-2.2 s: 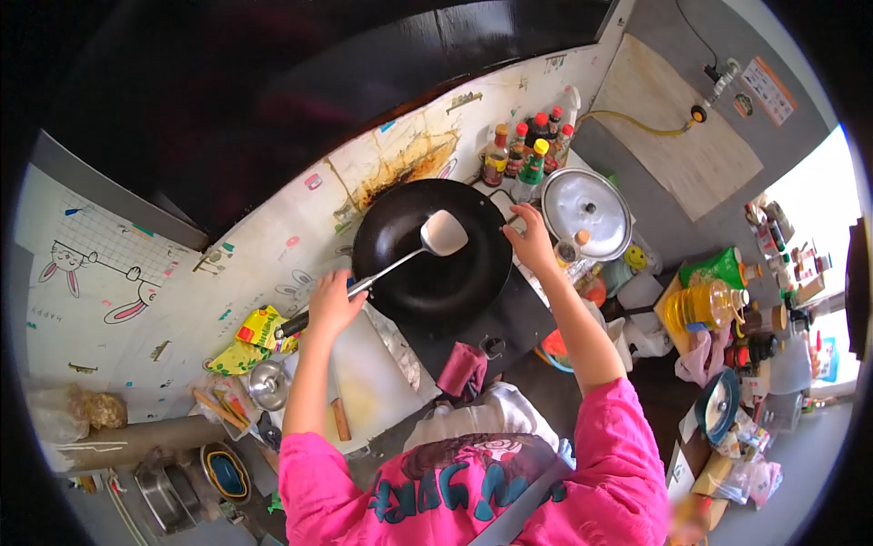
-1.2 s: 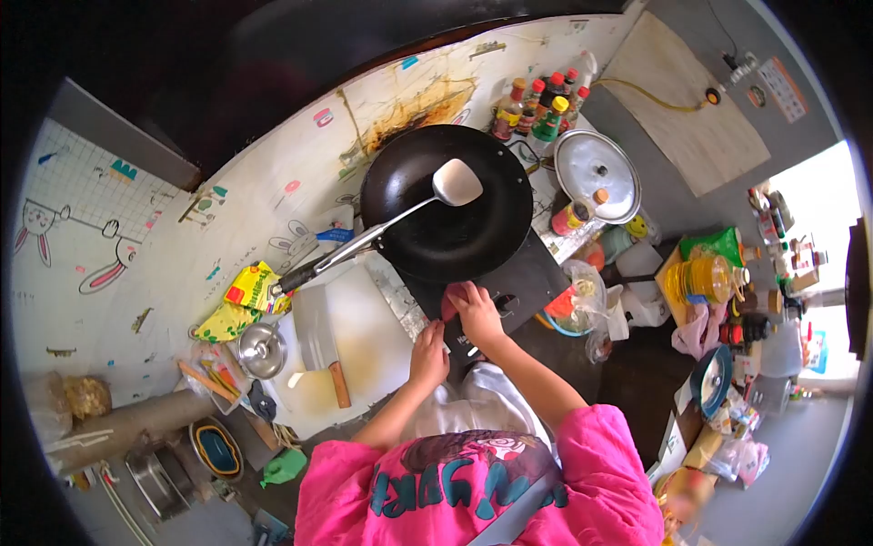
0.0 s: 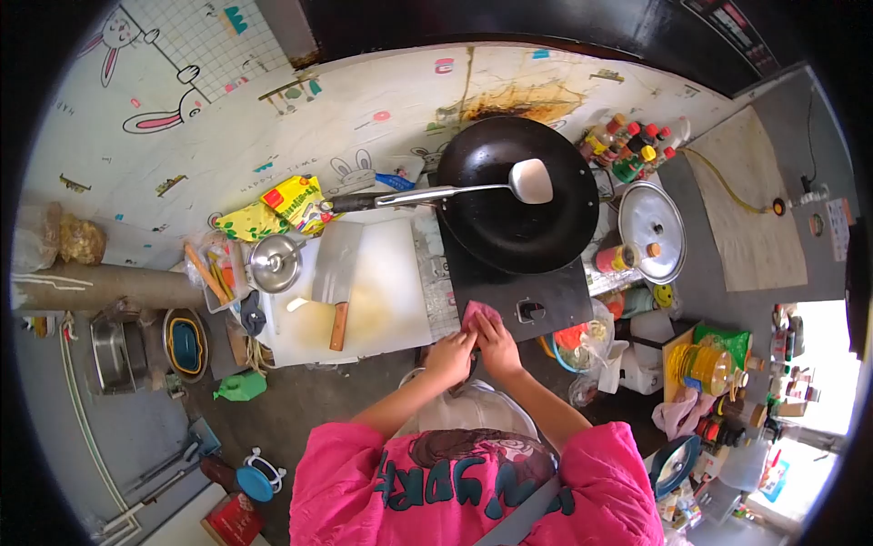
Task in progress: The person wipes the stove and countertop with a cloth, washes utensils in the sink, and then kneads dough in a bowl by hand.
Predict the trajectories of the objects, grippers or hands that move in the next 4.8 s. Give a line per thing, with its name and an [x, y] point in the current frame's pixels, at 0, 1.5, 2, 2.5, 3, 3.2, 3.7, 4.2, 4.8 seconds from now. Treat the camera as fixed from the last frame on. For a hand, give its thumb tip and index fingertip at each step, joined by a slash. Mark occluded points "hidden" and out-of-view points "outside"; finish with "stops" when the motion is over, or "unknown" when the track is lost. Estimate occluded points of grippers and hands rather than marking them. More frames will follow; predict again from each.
pink cloth: [477, 315] [493, 286] [468, 288] [462, 257] [497, 290] [510, 293] [556, 275] [553, 290] [553, 290]
left hand: [465, 353]/[473, 332] [472, 312]/[485, 287] [453, 322]/[460, 295] [446, 290]/[451, 262] [481, 318]/[489, 292] [507, 308]/[507, 288] [562, 300]/[564, 280] [628, 289]/[630, 262] [660, 264]/[665, 232]
right hand: [481, 344]/[474, 324] [482, 324]/[487, 293] [462, 328]/[463, 297] [458, 293]/[453, 267] [495, 315]/[496, 304] [517, 297]/[517, 291] [564, 304]/[560, 286] [668, 266]/[669, 267] [655, 232]/[655, 223]

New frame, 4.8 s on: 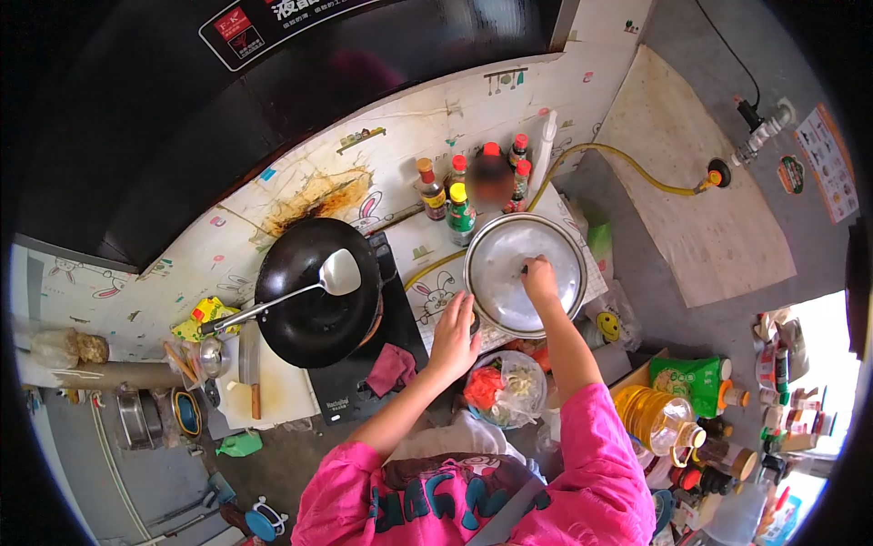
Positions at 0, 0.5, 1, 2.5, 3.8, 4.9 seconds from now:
large metal lid: [525, 273] [534, 259] [341, 278] [308, 280] [315, 278] [315, 278]
small steel pot: hidden hidden [522, 275] [522, 275] [522, 275] [572, 241]
left hand: [477, 334]/[469, 295] [461, 338]/[439, 294] [308, 357]/[268, 333] [297, 354]/[268, 329] [430, 364]/[421, 318] [472, 329]/[465, 308]
right hand: [525, 276]/[525, 263] [543, 256]/[541, 240] [334, 274]/[327, 261] [302, 294]/[290, 277] [482, 348]/[500, 325] [565, 275]/[559, 269]

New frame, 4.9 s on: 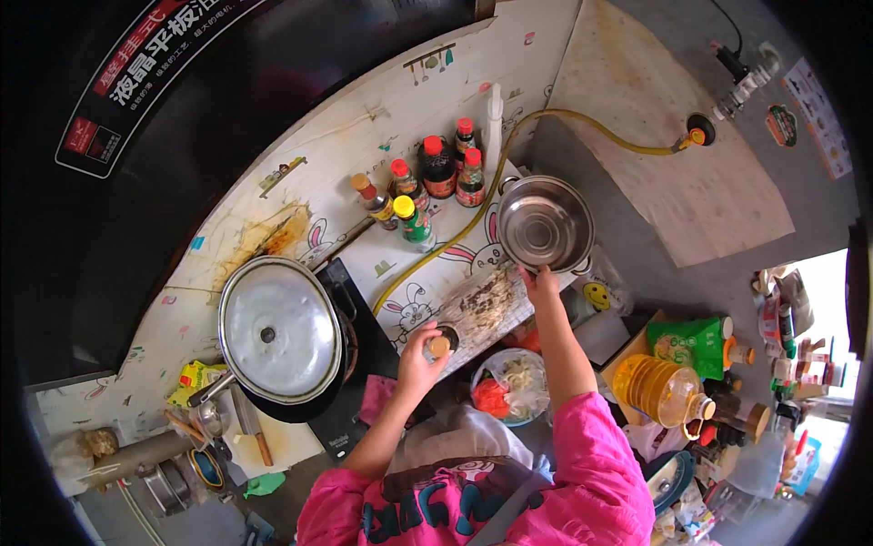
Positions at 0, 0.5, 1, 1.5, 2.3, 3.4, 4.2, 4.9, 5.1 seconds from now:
pink cloth: [377, 399] [377, 399] [377, 399] [377, 399] [377, 399] [383, 357] [444, 394] [445, 321] [471, 258]
sauce bottle with tan cap and red-yellow label: [441, 343] [442, 347] [462, 270] [450, 197] stops
green bottle with yellow cap: [415, 224] [415, 224] [415, 224] [412, 220] [422, 205] stops
left hand: [450, 352]/[438, 333] [448, 355]/[433, 330] [437, 301]/[409, 277] [436, 222]/[387, 212] [441, 228]/[412, 226] [396, 388]/[382, 363] [434, 391]/[439, 376] [419, 372]/[414, 347] [414, 364]/[415, 344]
right hand: [541, 261]/[533, 255] [445, 362]/[439, 325] [457, 264]/[461, 250] [441, 191]/[448, 175] [457, 216]/[469, 181] [393, 387]/[380, 365] [452, 396]/[442, 374] [459, 329]/[446, 317] [470, 280]/[469, 258]

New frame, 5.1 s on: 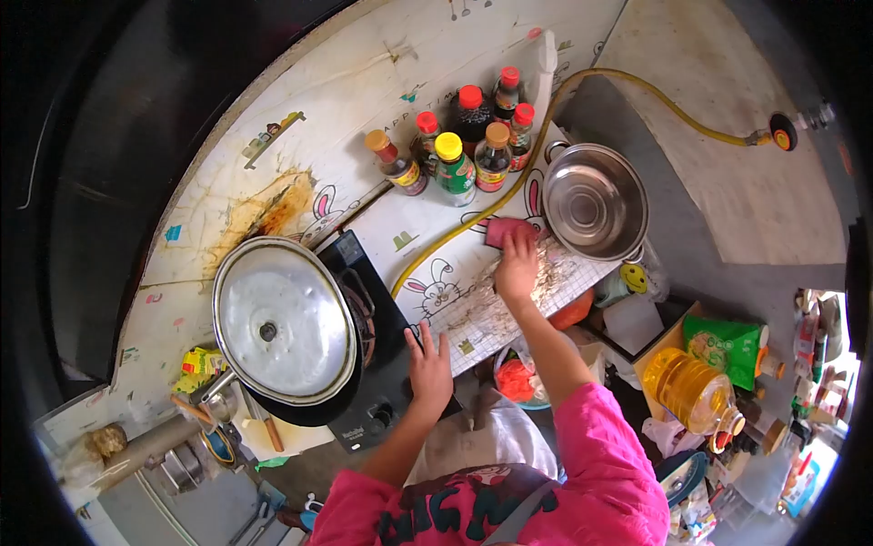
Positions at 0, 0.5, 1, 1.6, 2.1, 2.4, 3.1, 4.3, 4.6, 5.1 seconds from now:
pink cloth: [507, 232] [455, 341] [436, 319] [396, 216] [381, 250] [397, 243] [438, 263] [373, 287] [398, 342] [413, 441]
left hand: [440, 358]/[441, 334] [443, 359]/[436, 332] [441, 343]/[428, 322] [452, 309]/[438, 292] [458, 320]/[446, 306] [471, 333]/[459, 317] [452, 353]/[443, 333] [444, 409]/[431, 389] [435, 418]/[421, 396] [414, 460]/[404, 443]
right hand: [507, 259]/[506, 234] [464, 345]/[453, 341] [449, 339]/[432, 334] [406, 240]/[398, 220] [398, 262]/[394, 265] [408, 241]/[407, 242] [443, 294]/[431, 270] [384, 305]/[365, 288] [415, 360]/[395, 345] [429, 440]/[417, 425]

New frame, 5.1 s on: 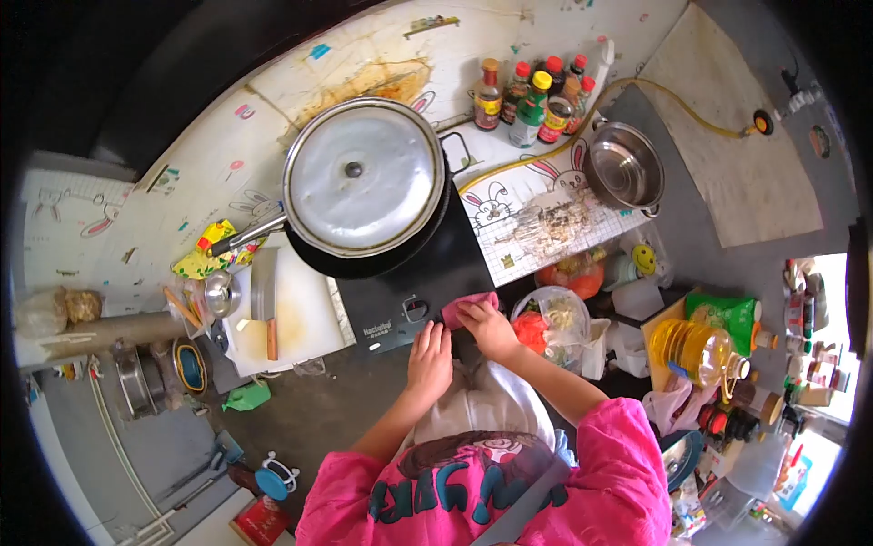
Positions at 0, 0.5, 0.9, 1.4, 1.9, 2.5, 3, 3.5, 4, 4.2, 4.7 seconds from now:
pink cloth: [467, 308] [430, 276] [454, 323] [454, 268] [401, 282] [400, 291] [402, 310] [445, 320] [456, 279] [461, 269] [527, 222]
left hand: [448, 352]/[445, 327] [409, 339]/[405, 313] [403, 359]/[398, 336] [395, 327]/[395, 303] [382, 310]/[383, 290] [392, 322]/[388, 303] [383, 359]/[379, 339] [415, 352]/[416, 337] [444, 344]/[442, 315] [453, 334]/[451, 301] [497, 286]/[491, 287]
right hand: [469, 330]/[459, 313] [442, 311]/[424, 295] [456, 349]/[443, 337] [451, 306]/[442, 288] [404, 301]/[385, 301] [403, 305]/[398, 295] [395, 354]/[385, 330] [439, 355]/[430, 330] [451, 310]/[444, 281] [460, 295]/[453, 269] [534, 235]/[541, 216]

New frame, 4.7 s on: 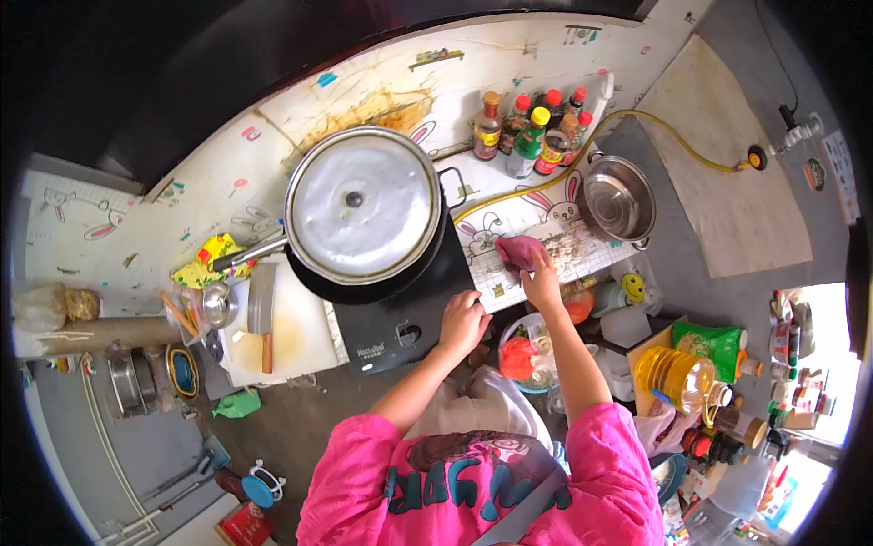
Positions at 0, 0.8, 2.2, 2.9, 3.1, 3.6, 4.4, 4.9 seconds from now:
blue bowl of dough: [663, 479] [663, 479] [663, 479] [654, 490] [645, 491] [606, 478] [558, 482] [583, 485]
glass lid with metal knob: hidden [654, 488] [654, 488] [654, 488] [644, 490] [606, 477] [558, 484] [588, 493]
left hand: [487, 316]/[481, 316] [470, 287]/[493, 283] [639, 487]/[630, 481] [627, 481]/[621, 475] [624, 480]/[617, 472] [581, 465]/[578, 449] [510, 477]/[519, 453] [541, 481]/[548, 460]
right hand: [525, 268]/[532, 249] [473, 365]/[503, 321] [631, 507]/[624, 500] [623, 498]/[625, 494] [611, 506]/[615, 502] [578, 509]/[583, 501] [549, 503]/[577, 497] [579, 494]/[595, 485]

